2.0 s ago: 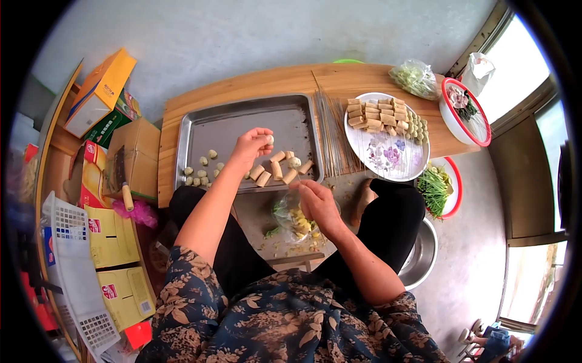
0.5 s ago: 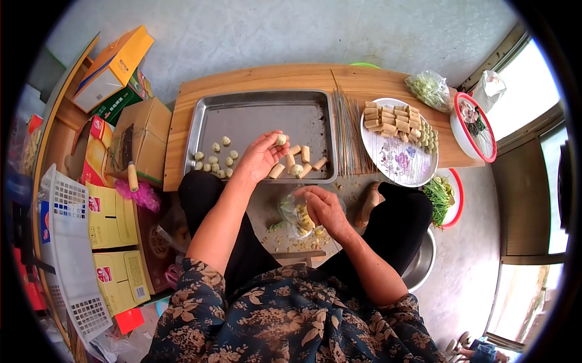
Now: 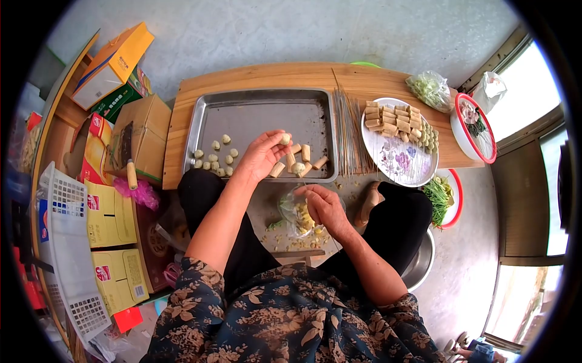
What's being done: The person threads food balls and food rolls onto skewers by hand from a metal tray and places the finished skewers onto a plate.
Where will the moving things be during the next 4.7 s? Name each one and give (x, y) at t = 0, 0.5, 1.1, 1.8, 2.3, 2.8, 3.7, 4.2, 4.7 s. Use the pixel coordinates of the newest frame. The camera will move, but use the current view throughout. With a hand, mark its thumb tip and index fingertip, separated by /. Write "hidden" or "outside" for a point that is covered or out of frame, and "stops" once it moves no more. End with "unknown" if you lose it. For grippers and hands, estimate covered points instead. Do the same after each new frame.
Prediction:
thin skewer: (302, 180) (303, 179) (304, 177) (315, 175) (313, 180) (299, 190) stops
pale food ball: (298, 168) (298, 167) (301, 164) (313, 168) (312, 174) (297, 184) stops
pale food ball: (286, 139) (285, 140) (296, 150) (310, 158) (308, 164) (293, 174) stops
pale food ball: hidden hidden hidden (248, 172) (260, 158) (276, 142) (280, 142) hidden hidden
left hand: (278, 135)/(282, 133) (278, 134)/(284, 133) (289, 143)/(294, 141) (269, 133)/(269, 132) (261, 160)/(263, 154) (269, 137)/(274, 140) (272, 139)/(279, 142) unknown
right hand: (309, 191)/(299, 195) (309, 191)/(299, 194) (309, 188)/(300, 191) (316, 181)/(306, 184) (316, 187)/(306, 189) (304, 197)/(295, 201) (305, 194)/(296, 197) unknown

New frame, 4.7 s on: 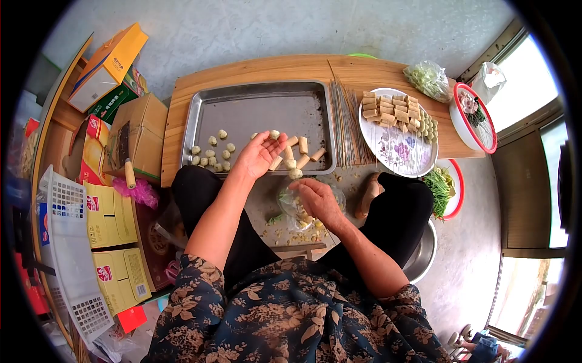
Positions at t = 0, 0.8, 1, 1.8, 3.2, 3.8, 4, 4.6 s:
thin skewer: (296, 180) (298, 177) (301, 174) (306, 175) (296, 182) (298, 180) (298, 179) (333, 159)
pale food ball: (295, 173) (296, 171) (299, 168) (304, 168) (295, 176) (296, 174) (296, 173) (332, 152)
pale food ball: (290, 163) (292, 161) (294, 158) (299, 158) (290, 166) (291, 163) (292, 162) (330, 140)
pale food ball: hidden (280, 139) (288, 145) (297, 150) (285, 159) (286, 154) (286, 152) (336, 129)
pale food ball: hidden hidden hidden hidden (273, 138) (280, 142) (281, 141) (326, 119)
right hand: (301, 186)/(293, 190) (302, 185)/(292, 187) (303, 182)/(295, 184) (309, 182)/(300, 185) (302, 190)/(292, 193) (302, 188)/(292, 190) (302, 186)/(292, 188) (337, 167)/(326, 168)

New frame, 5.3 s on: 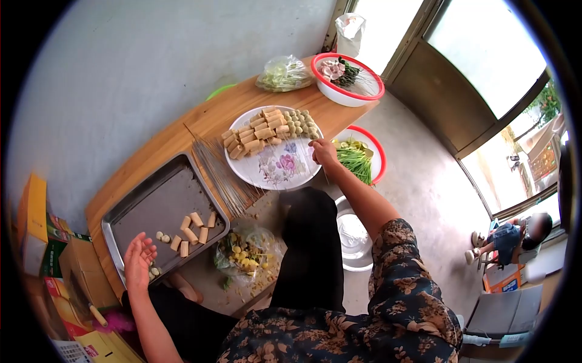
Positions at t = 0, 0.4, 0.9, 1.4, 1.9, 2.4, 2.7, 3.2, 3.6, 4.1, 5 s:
thin skewer: hidden hidden hidden hidden hidden hidden (231, 196) (197, 254) (185, 249) (181, 244) (178, 249)
pale food ball: (166, 239) (166, 239) (163, 236) (160, 234) (157, 231) (153, 230) (155, 227) (150, 224) (146, 230) (163, 230) (152, 223)
left hand: (136, 240)/(142, 234) (146, 240)/(150, 235) (159, 229)/(157, 221) (165, 245)/(166, 240) (156, 234)/(156, 226) (150, 233)/(151, 224) (152, 230)/(152, 222) (144, 229)/(148, 220) (141, 234)/(144, 225) (155, 233)/(158, 226) (144, 225)/(148, 222)
right hand: (313, 141)/(308, 145) (307, 143)/(309, 134) (270, 149)/(268, 142) (241, 189)/(237, 182) (244, 197)/(246, 198) (240, 201)/(244, 198) (239, 200)/(243, 200) (214, 264)/(217, 264) (220, 277)/(222, 276) (189, 253)/(186, 253) (197, 262)/(194, 264)

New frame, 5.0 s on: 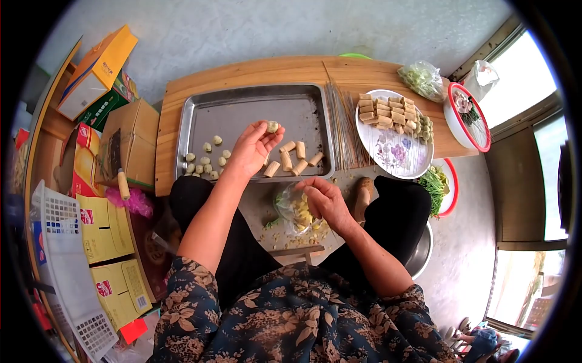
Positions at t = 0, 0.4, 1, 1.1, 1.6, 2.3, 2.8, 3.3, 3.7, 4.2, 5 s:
thin skewer: (293, 166) (294, 166) (293, 163) (293, 163) (300, 160) (311, 166) (303, 176) (298, 177) (298, 177) (299, 177) (305, 169)
pale food ball: (272, 126) (274, 126) (277, 125) (277, 126) (295, 142) (307, 153) (299, 166) (293, 168) (294, 169) (294, 167) (300, 159)
pale food ball: (243, 145) (243, 145) (243, 145) (243, 145) (243, 145) (258, 138) (269, 134) (267, 130) (270, 131) (276, 136) (296, 148)
left hand: (264, 123)/(269, 123) (265, 124)/(269, 123) (270, 125)/(272, 123) (270, 125)/(272, 123) (286, 139)/(289, 137) (259, 147)/(257, 137) (262, 131)/(267, 129) (258, 126)/(268, 125) (261, 127)/(270, 125) (270, 134)/(278, 130) (241, 132)/(241, 129)
right hand: (307, 189)/(300, 190) (307, 189)/(300, 189) (302, 184)/(295, 185) (301, 183)/(295, 183) (304, 171)/(297, 172) (314, 173)/(307, 174) (309, 183)/(302, 186) (305, 187)/(297, 189) (306, 187)/(299, 190) (306, 186)/(298, 188) (309, 177)/(301, 180)

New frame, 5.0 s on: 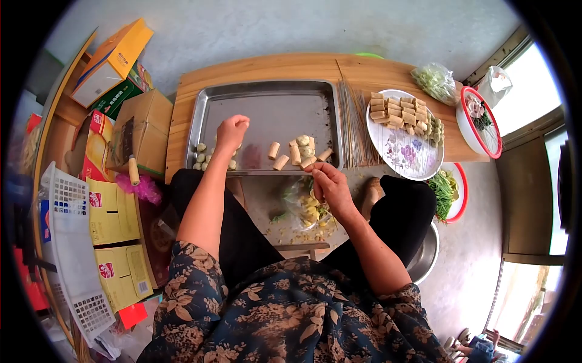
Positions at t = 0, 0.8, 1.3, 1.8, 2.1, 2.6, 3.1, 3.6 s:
thin skewer: (312, 162) (296, 174) (297, 174) (297, 173) (298, 171) (300, 167) (304, 168) (297, 175)
pale food ball: (307, 152) (293, 166) (293, 165) (293, 164) (294, 162) (296, 158) (301, 159) (292, 166)
pale food ball: (303, 141) (286, 155) (287, 154) (288, 153) (288, 151) (292, 147) (296, 148) (286, 156)
pale food ball: hidden (268, 128) (271, 129) (273, 129) (277, 131) (286, 138) (292, 139) (282, 148)
pale food ball: hidden (264, 159) (264, 159) (264, 159) hidden hidden hidden (269, 131)
left hand: (251, 124)/(252, 121) (264, 125)/(264, 125) (266, 124)/(269, 126) (267, 124)/(268, 125) (270, 127)/(271, 128) (278, 132)/(281, 135) (269, 157)/(264, 154) (263, 126)/(267, 128)
right hand: (315, 170)/(307, 172) (303, 183)/(297, 186) (304, 182)/(298, 186) (304, 182)/(297, 184) (304, 181)/(297, 183) (306, 177)/(298, 178) (309, 176)/(303, 179) (303, 184)/(297, 187)

